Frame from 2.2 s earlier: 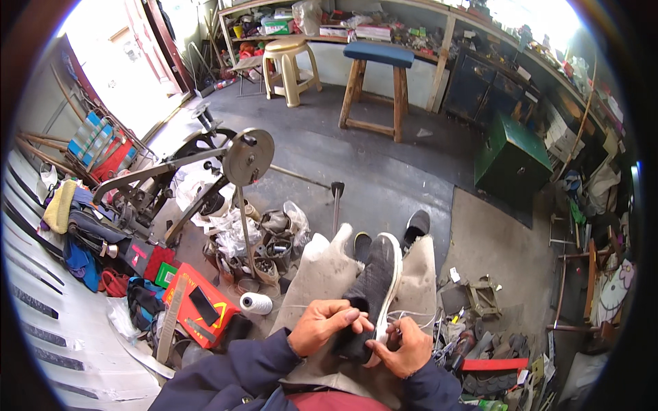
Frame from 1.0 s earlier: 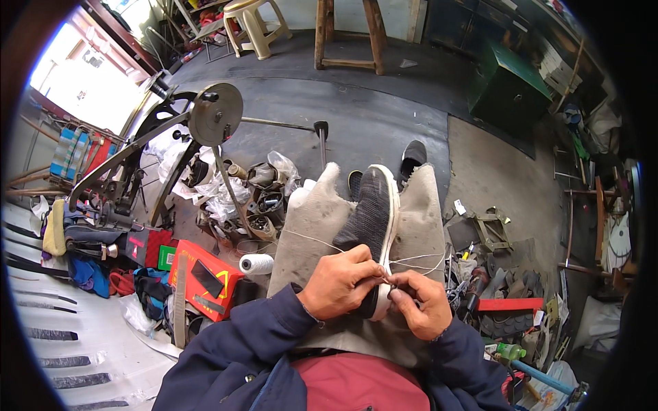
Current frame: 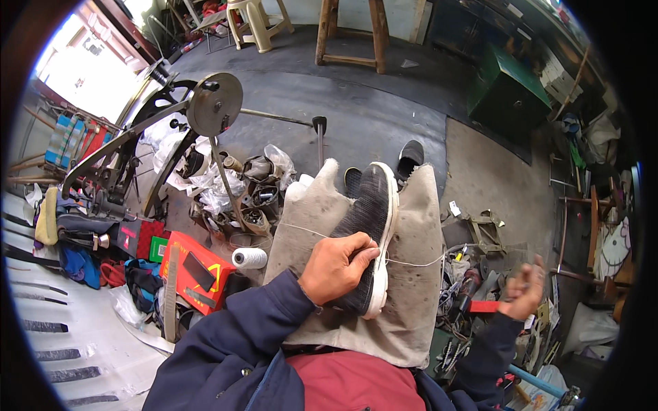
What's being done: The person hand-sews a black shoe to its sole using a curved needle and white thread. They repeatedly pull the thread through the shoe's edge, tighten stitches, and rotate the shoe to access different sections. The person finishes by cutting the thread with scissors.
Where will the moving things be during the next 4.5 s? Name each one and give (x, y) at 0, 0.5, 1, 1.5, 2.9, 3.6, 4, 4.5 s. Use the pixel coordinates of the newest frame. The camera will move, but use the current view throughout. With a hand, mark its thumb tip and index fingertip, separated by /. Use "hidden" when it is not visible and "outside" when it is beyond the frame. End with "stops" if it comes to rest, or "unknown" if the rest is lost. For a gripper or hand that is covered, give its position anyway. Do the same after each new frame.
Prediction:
white thread: (409, 264) (393, 263) (318, 250) (305, 255) (400, 266) (407, 259) stops
metal sewing awl: (417, 274) (426, 275) (381, 288) (379, 289) (437, 277) (422, 288) (392, 294) (390, 295)
left hand: (375, 251)/(372, 250) (364, 242)/(372, 244) (238, 191)/(263, 194) (197, 197)/(213, 202) (375, 283)/(375, 268) (373, 280)/(373, 265) (372, 279)/(373, 261) (369, 277)/(372, 258)
right hand: (538, 268)/(537, 256) (409, 274)/(411, 277) (366, 291)/(381, 295) (365, 286)/(380, 292) (435, 253)/(426, 260) (424, 294)/(423, 269) (396, 304)/(390, 279) (393, 305)/(384, 278)

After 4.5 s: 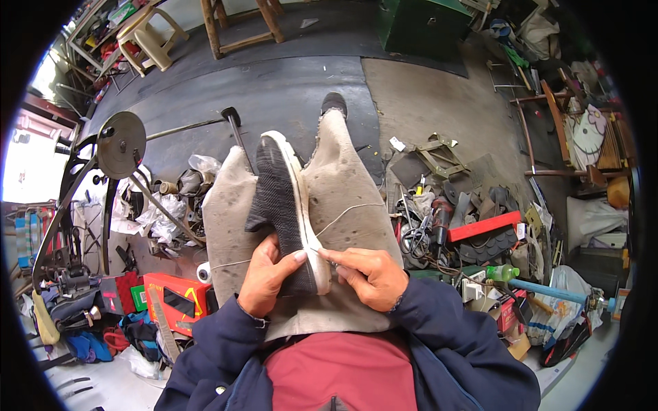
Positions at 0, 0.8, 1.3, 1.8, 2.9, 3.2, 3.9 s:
black shoe with white sole: (285, 209) (288, 209) (290, 210) (297, 208) (309, 199) (307, 200) (301, 207)
left hand: (305, 252)/(305, 231) (302, 249)/(306, 231) (309, 255)/(310, 234) (316, 255)/(321, 239) (326, 248)/(329, 229) (324, 245)/(328, 222) (200, 223)/(242, 208)
right hand: (344, 271)/(320, 248) (348, 270)/(325, 251) (349, 266)/(324, 251) (349, 251)/(331, 249) (341, 244)/(336, 242) (343, 240)/(336, 238) (341, 236)/(337, 236)

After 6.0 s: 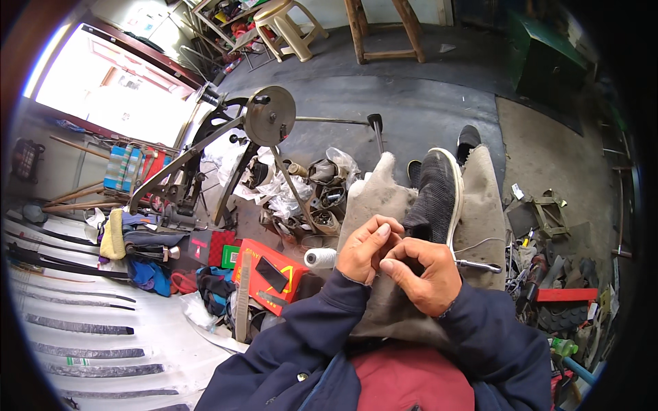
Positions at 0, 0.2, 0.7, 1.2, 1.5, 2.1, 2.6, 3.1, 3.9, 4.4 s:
white thread: (389, 257) (388, 252) (399, 248) (399, 248) (399, 248) (399, 248) (399, 248) hidden hidden hidden
metal scissors: hidden hidden hidden hidden hidden (531, 273) (410, 265) (397, 259) stops
left hand: (382, 222)/(395, 225) (329, 209)/(354, 207) (294, 198)/(324, 195) (338, 156)/(375, 153) (345, 153)/(377, 146) (331, 147)/(361, 139) (288, 141)/(313, 128) (315, 145)/(337, 139) (363, 158)/(379, 159) (365, 159)/(382, 160)
right hand: (387, 265)/(390, 265) (405, 253)/(395, 250) (511, 266)/(511, 255) (495, 301)/(501, 299) (505, 293)/(505, 294) (514, 275)/(528, 269) (414, 294)/(437, 251) (404, 290)/(424, 249) (406, 290)/(425, 251) (400, 289)/(426, 255)

